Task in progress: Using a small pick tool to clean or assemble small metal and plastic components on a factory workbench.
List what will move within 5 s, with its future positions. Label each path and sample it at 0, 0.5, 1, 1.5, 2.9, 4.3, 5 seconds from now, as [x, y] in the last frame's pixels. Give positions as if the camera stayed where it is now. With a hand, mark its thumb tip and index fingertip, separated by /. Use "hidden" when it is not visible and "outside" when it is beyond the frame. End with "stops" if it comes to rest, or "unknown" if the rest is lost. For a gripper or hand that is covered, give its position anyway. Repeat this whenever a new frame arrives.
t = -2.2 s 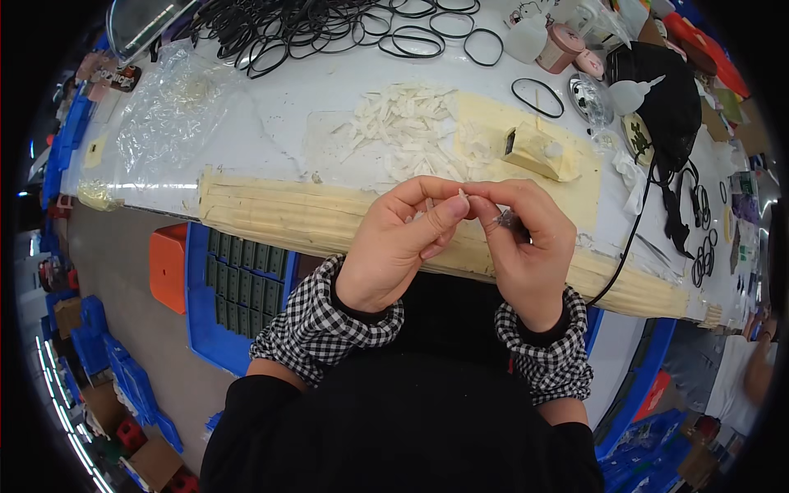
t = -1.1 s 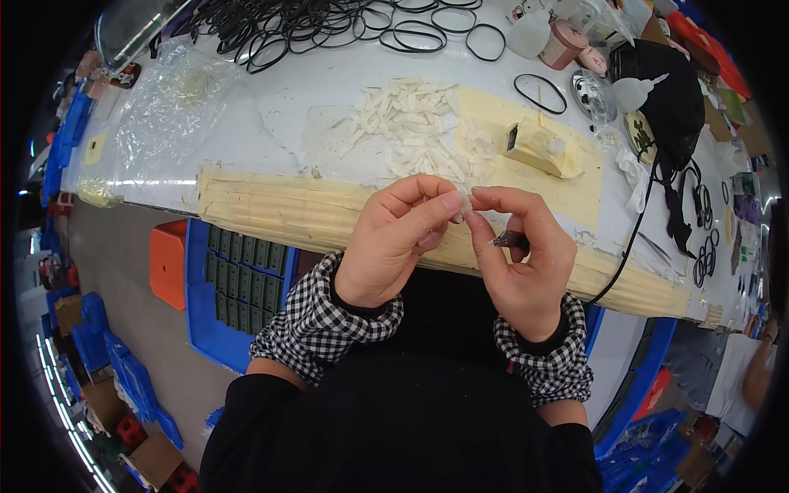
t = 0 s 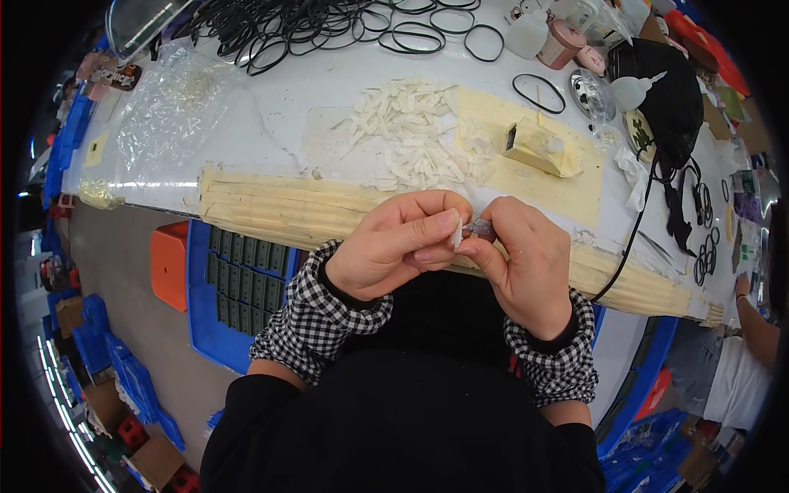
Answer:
small metal trimming knife: [482, 228] [480, 232] [480, 233] [480, 236] [510, 237] [520, 242] [484, 240]
left hand: [451, 212]/[466, 230] [452, 213]/[461, 233] [450, 213]/[463, 233] [450, 218]/[463, 233] [451, 207]/[454, 219] [448, 213]/[456, 214] [453, 223]/[461, 234]
right hand: [454, 244]/[491, 233] [454, 249]/[488, 239] [453, 250]/[487, 236] [454, 252]/[486, 241] [469, 241]/[485, 226] [475, 236]/[481, 230] [450, 266]/[490, 248]

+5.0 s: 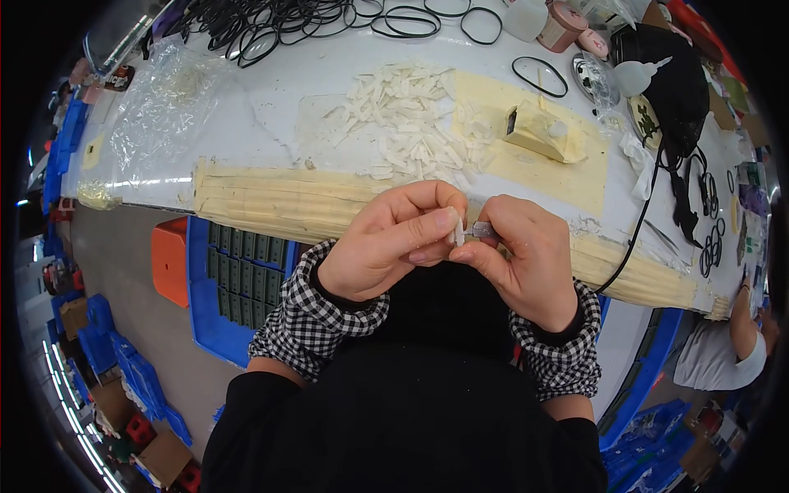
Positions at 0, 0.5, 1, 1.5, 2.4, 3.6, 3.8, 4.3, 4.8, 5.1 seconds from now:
small metal trimming knife: [483, 229] [500, 229] [485, 254] [499, 247] [481, 220] [480, 230] [517, 206] [486, 189] [479, 172] [498, 175]
small white plastic piece: [460, 232] [458, 224] [454, 192] [464, 192] [458, 224] [454, 229] [446, 211] hidden hidden hidden
handful of white plastic pieces: hidden hidden [432, 226] hidden hidden hidden hidden [376, 193] [376, 196] [388, 191]
left hand: [450, 212]/[458, 223] [448, 205]/[456, 217] [436, 174]/[458, 183] [444, 184]/[462, 189] [449, 197]/[459, 217] [447, 204]/[448, 221] [434, 189]/[434, 206] [369, 154]/[392, 152] [372, 155]/[393, 158] [403, 163]/[423, 158]
right hand: [448, 258]/[490, 238] [461, 238]/[488, 230] [472, 228]/[471, 208] [478, 204]/[490, 202] [449, 241]/[489, 225] [452, 249]/[485, 228] [485, 213]/[509, 204] [473, 192]/[488, 182] [477, 177]/[487, 169] [477, 175]/[491, 166]

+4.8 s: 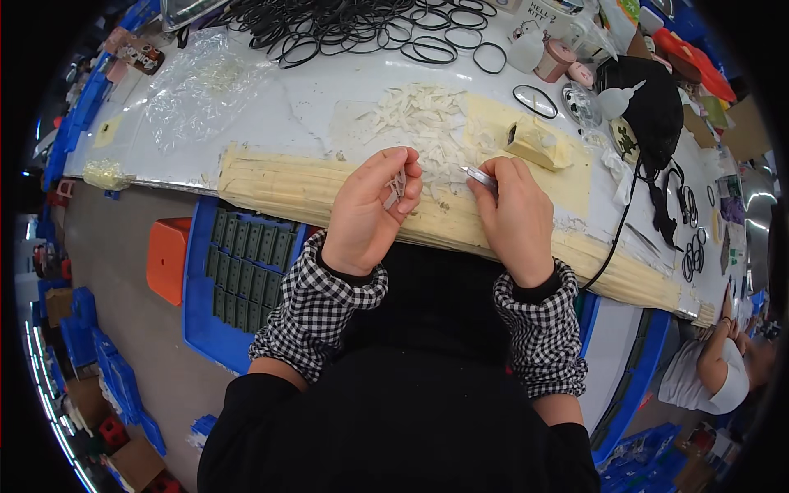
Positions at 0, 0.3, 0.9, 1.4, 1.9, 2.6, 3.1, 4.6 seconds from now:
small metal trimming knife: [482, 179] [498, 179] [521, 193] [512, 205] [520, 200] [511, 219] [496, 191] [487, 200]
small white plastic piece: hidden [436, 167] [473, 166] [478, 164] [482, 160] [487, 171] [471, 188] [464, 199]
handful of white plastic pieces: [396, 189] [406, 185] [428, 177] hidden hidden hidden hidden hidden
left hand: [397, 152]/[413, 158] [424, 160]/[438, 159] [464, 163]/[470, 166] [465, 159]/[471, 170] [470, 157]/[486, 161] [469, 164]/[484, 168] [465, 166]/[465, 190] [460, 176]/[466, 193]
right hand: [479, 183]/[488, 176] [481, 178]/[492, 172] [483, 185]/[487, 170] [484, 173]/[493, 164] [489, 170]/[501, 168] [479, 179]/[499, 181] [466, 206]/[498, 190] [463, 212]/[497, 205]

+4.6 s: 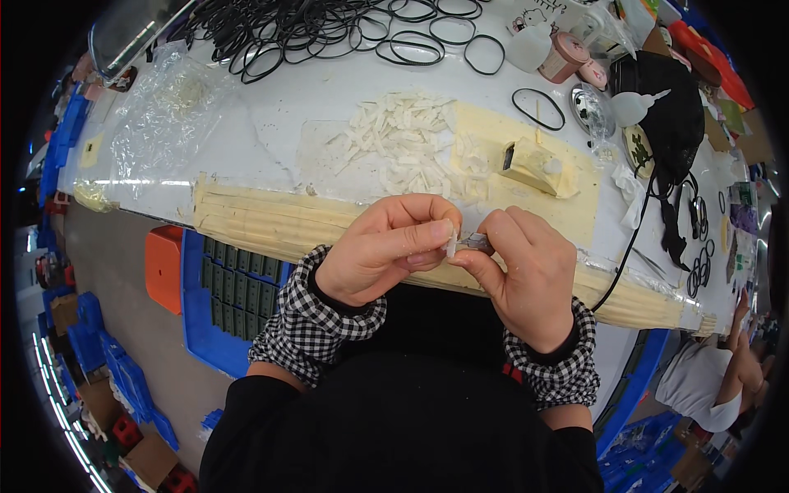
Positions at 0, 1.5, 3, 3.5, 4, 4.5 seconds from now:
small metal trimming knife: [478, 242] [484, 263] [474, 238] stops
small white plastic piece: [451, 244] [467, 211] [450, 237] stops
left hand: [445, 222]/[453, 238] [441, 195]/[461, 209] [438, 208]/[447, 227] [435, 206]/[445, 226] [435, 204]/[442, 234] [433, 207]/[443, 233]
right hand: [450, 257]/[489, 246] [480, 229]/[480, 215] [439, 253]/[486, 244] [436, 254]/[483, 245] stops

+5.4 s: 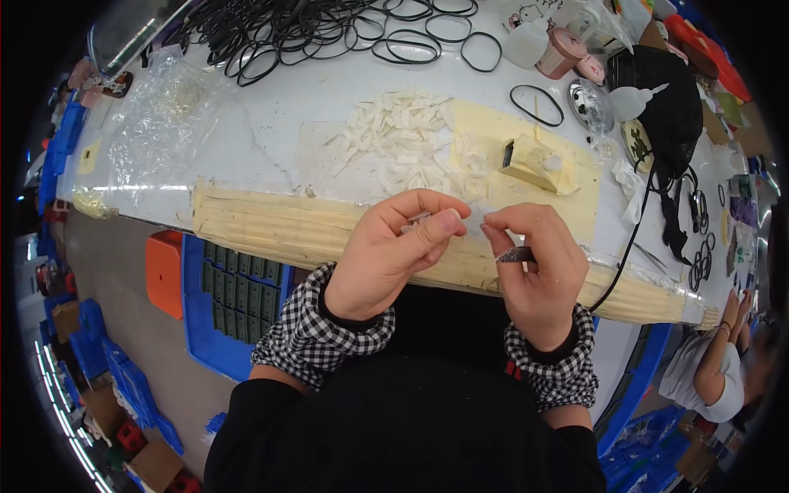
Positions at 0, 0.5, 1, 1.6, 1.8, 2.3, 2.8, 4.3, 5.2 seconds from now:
small metal trimming knife: [515, 255] [473, 311] [483, 235] [477, 246] [475, 251] [472, 256] [493, 238] [489, 269] [465, 234]
small white plastic piece: [466, 222] [463, 226] [458, 237] [452, 250] [450, 253] [447, 257] [422, 226] hidden hidden
small white plastic piece: hidden hidden hidden hidden hidden hidden hidden [454, 209] [446, 234]
handful of white plastic pieces: [411, 226] hidden hidden hidden hidden hidden hidden [411, 206] hidden
left hand: [449, 211]/[463, 211] [450, 208]/[465, 227] [444, 202]/[452, 232] [445, 222]/[444, 243] [446, 222]/[446, 245] [445, 228]/[445, 248] [407, 201]/[420, 216] [435, 193]/[451, 198] [434, 197]/[446, 230]
right hand: [495, 237]/[498, 224] [484, 259]/[473, 236] [450, 254]/[491, 236] [449, 263]/[485, 249] [448, 267]/[485, 252] [448, 274]/[483, 256] [465, 251]/[490, 237] [465, 223]/[469, 201] [437, 252]/[476, 239]

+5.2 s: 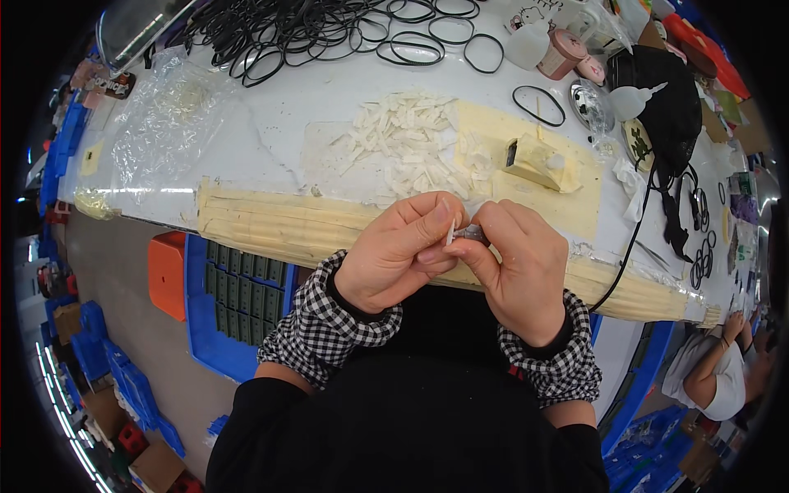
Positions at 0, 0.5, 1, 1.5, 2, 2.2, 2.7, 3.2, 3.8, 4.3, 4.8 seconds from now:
small metal trimming knife: [470, 232] [468, 234] [468, 235] [471, 234] [500, 215] [475, 216] [481, 225] [505, 238] [473, 225] [472, 228] hidden
small white plastic piece: hidden hidden hidden hidden hidden hidden hidden [457, 213] [450, 225] stops
handful of white plastic pieces: hidden hidden hidden hidden hidden [385, 208] [388, 214] [409, 212] hidden hidden hidden
left hand: [439, 196]/[451, 228] [436, 202]/[448, 234] [437, 201]/[447, 235] [438, 196]/[441, 228] [399, 173]/[420, 183] [374, 162]/[405, 175] [386, 169]/[415, 178] [440, 200]/[450, 204] [436, 191]/[452, 225] [440, 197]/[457, 226] [441, 196]/[457, 227]
right hand: [442, 249]/[480, 236] [439, 255]/[479, 239] [437, 255]/[479, 237] [446, 246]/[488, 236] [484, 217]/[497, 210] [470, 225]/[479, 212] [481, 232]/[483, 218] [467, 228]/[473, 214] [442, 244]/[485, 233] [443, 247]/[483, 234] unknown

